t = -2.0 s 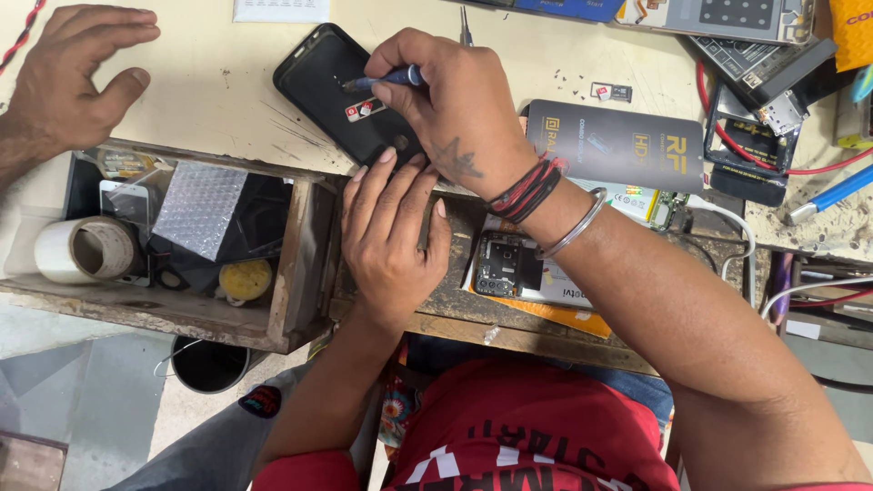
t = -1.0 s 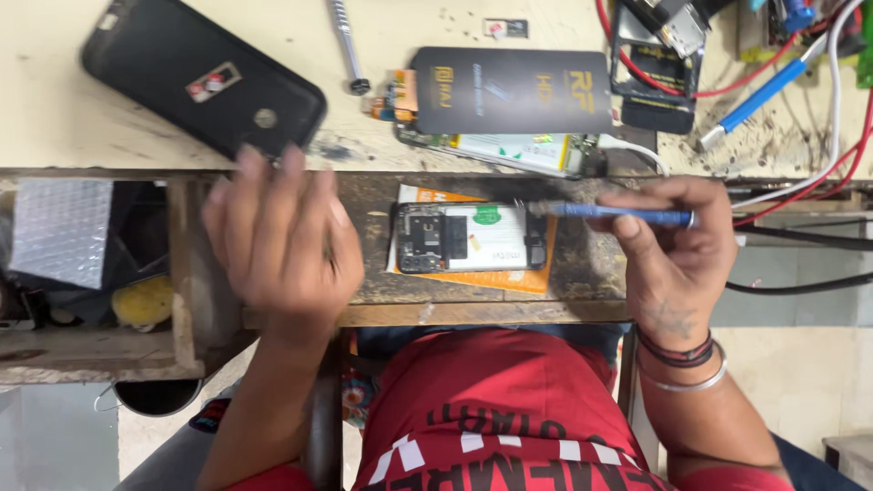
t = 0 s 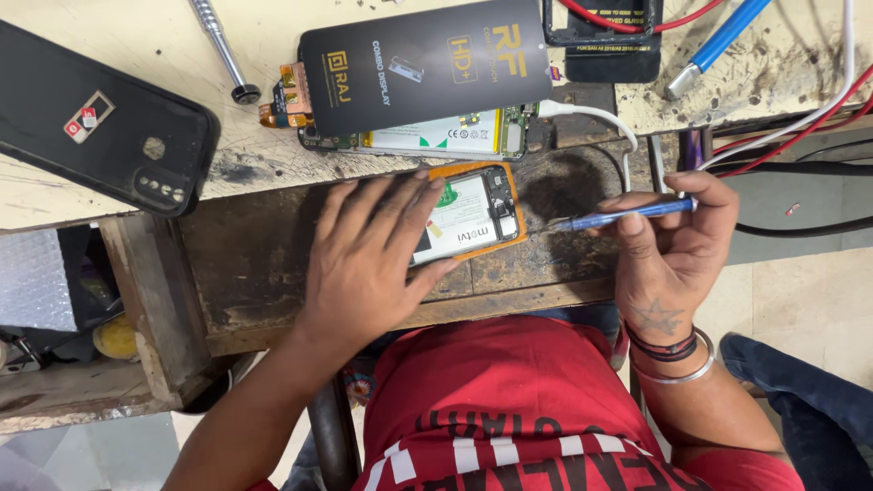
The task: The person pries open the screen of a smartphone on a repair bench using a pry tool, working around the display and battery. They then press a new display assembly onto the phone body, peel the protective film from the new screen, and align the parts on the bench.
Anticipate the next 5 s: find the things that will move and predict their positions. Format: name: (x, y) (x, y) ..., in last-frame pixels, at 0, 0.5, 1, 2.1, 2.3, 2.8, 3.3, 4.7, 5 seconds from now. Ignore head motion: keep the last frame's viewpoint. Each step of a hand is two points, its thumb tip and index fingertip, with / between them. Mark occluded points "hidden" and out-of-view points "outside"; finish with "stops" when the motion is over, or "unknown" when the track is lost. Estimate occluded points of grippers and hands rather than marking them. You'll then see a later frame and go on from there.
blue precision screwdriver: (621, 214) (582, 203) (583, 203) (608, 210) (601, 199) (581, 179) (563, 178) (526, 207) (527, 224)
opened smartphone with white battery: (442, 218) (416, 200) (413, 200) (413, 209) (417, 209) (418, 220) (424, 222) (419, 233) (424, 243)
flat orange and white packet: (443, 218) (415, 205) (416, 205) (426, 232) stops
left hand: (456, 264)/(437, 187) (485, 242)/(487, 224) (486, 234)/(480, 221) (484, 245)/(477, 191) (483, 252)/(482, 187) (494, 271)/(494, 217) (491, 269)/(502, 217) (482, 273)/(493, 234) (480, 290)/(497, 253)
right hand: (628, 215)/(672, 192) (596, 195)/(635, 174) (595, 199)/(637, 180) (614, 208)/(674, 195) (603, 196)/(668, 173) (582, 176)/(637, 140) (560, 176)/(605, 141) (521, 210)/(521, 178) (528, 230)/(529, 197)

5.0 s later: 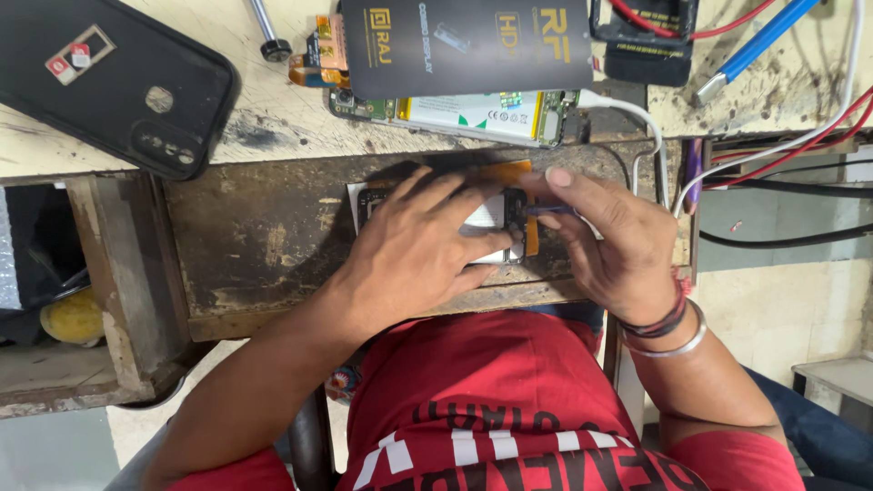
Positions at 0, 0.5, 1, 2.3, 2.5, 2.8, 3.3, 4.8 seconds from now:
blue precision screwdriver: (551, 210) (569, 211) (560, 210) (603, 205) (586, 212) (578, 217) (583, 218) (585, 216)
left hand: (488, 276)/(507, 240) (489, 278)/(513, 245) (488, 277)/(510, 242) (498, 265)/(503, 216) (499, 249)/(495, 218) (498, 244)/(491, 229) (492, 238)/(493, 227) (491, 232)/(492, 222)
right hand: (548, 216)/(560, 182) (546, 206)/(573, 178) (539, 207)/(565, 179) (579, 208)/(657, 174) (563, 218)/(634, 183) (555, 221)/(628, 190) (560, 223)/(633, 195) (564, 219)/(637, 194)

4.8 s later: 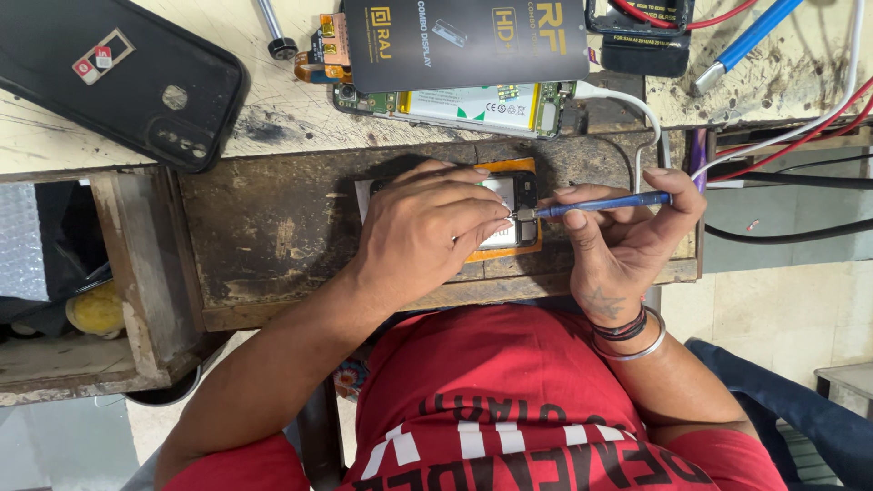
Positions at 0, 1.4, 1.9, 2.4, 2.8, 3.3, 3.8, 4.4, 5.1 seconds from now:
blue precision screwdriver: (592, 206) (595, 209) (598, 207) (615, 226) (609, 240) (604, 242) (616, 231) (616, 230) (576, 247)
left hand: (498, 223)/(499, 213) (501, 222)/(502, 212) (498, 229)/(506, 192) (506, 252)/(512, 189) (505, 255)/(527, 209) unknown
right hand: (571, 210)/(644, 183) (568, 214)/(645, 188) (578, 209)/(653, 186) (585, 236)/(664, 200) (579, 252)/(648, 215) (578, 253)/(646, 220) (588, 241)/(662, 208) (589, 239)/(662, 208) (565, 249)/(584, 233)

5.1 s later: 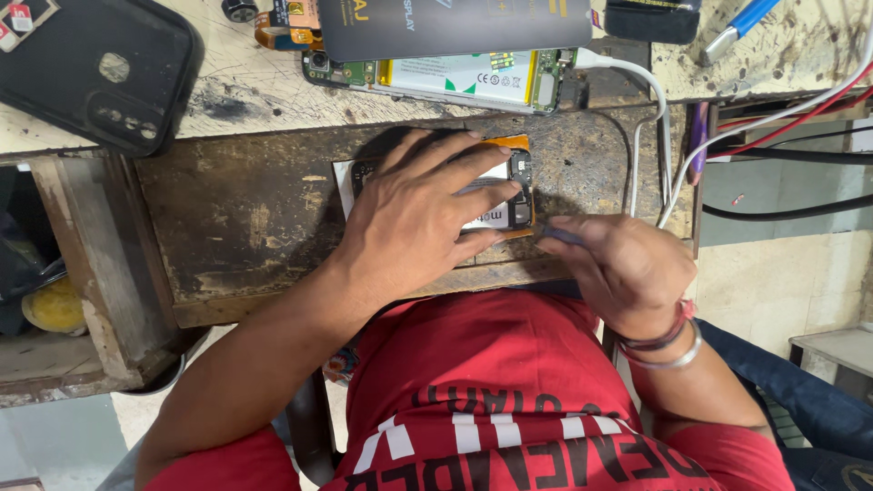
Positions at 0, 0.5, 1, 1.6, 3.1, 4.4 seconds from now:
blue precision screwdriver: (565, 237) (570, 231) (570, 228) (572, 233) (602, 186) (600, 192)
left hand: (494, 243)/(511, 191) (496, 242)/(507, 186) (495, 242)/(508, 184) (496, 238)/(507, 185) (505, 236)/(504, 192) (499, 209)/(502, 199)
right hand: (553, 239)/(573, 224) (549, 234)/(594, 211) (546, 226)/(585, 202) (544, 236)/(577, 218) (581, 193)/(658, 155) (579, 198)/(655, 170)

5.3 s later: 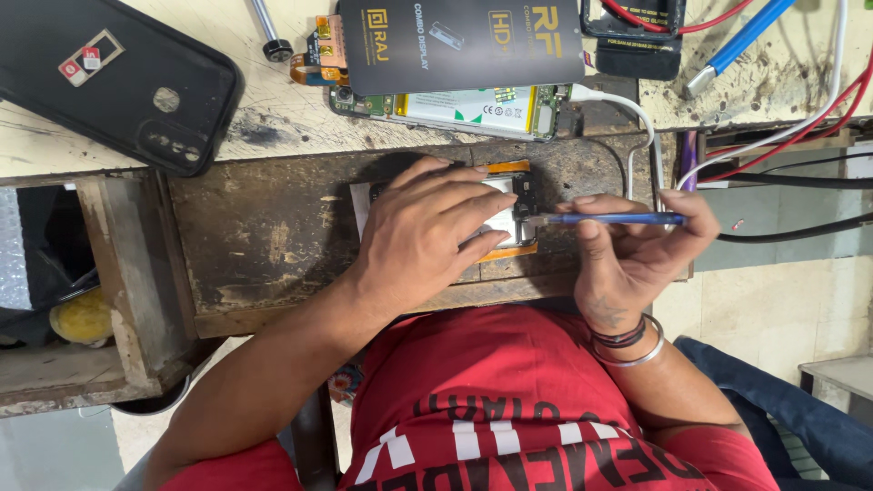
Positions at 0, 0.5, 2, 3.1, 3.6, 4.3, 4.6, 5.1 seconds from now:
blue precision screwdriver: (603, 218) (601, 219) (579, 214) (573, 218) (607, 206) (576, 200) (581, 200) (584, 203)
left hand: (505, 236)/(503, 199) (501, 236)/(499, 190) (502, 237)/(498, 193) (500, 236)/(497, 193) (502, 238)/(501, 194) (500, 228)/(492, 218) stops
right hand: (587, 217)/(662, 202) (580, 224)/(662, 197) (559, 210)/(591, 179) (555, 221)/(586, 182) (566, 210)/(642, 169) (556, 210)/(618, 172) (563, 205)/(627, 171) (564, 208)/(629, 177)

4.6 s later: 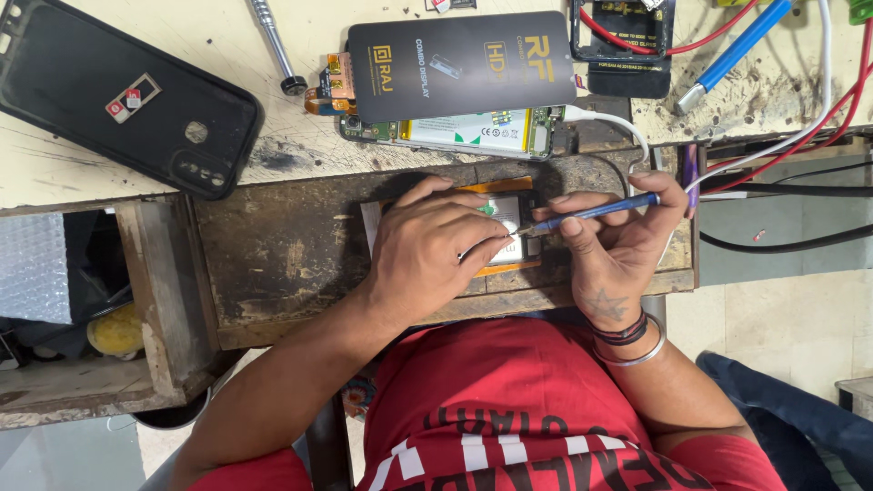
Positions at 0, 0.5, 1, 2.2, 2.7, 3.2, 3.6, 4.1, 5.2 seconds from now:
blue precision screwdriver: (585, 214) (587, 218) (586, 225) (616, 204) (609, 210) (569, 222) (577, 215) (581, 212) (588, 207)
left hand: (503, 241)/(497, 231) (503, 238)/(500, 230) (502, 238)/(498, 230) (508, 252)/(501, 200) stops
right hand: (567, 219)/(629, 185) (568, 223)/(632, 191) (561, 229)/(628, 204) (581, 208)/(659, 176) (574, 217)/(650, 182) (574, 220)/(587, 201) (563, 226)/(596, 187) (569, 226)/(599, 185) (563, 213)/(606, 170)

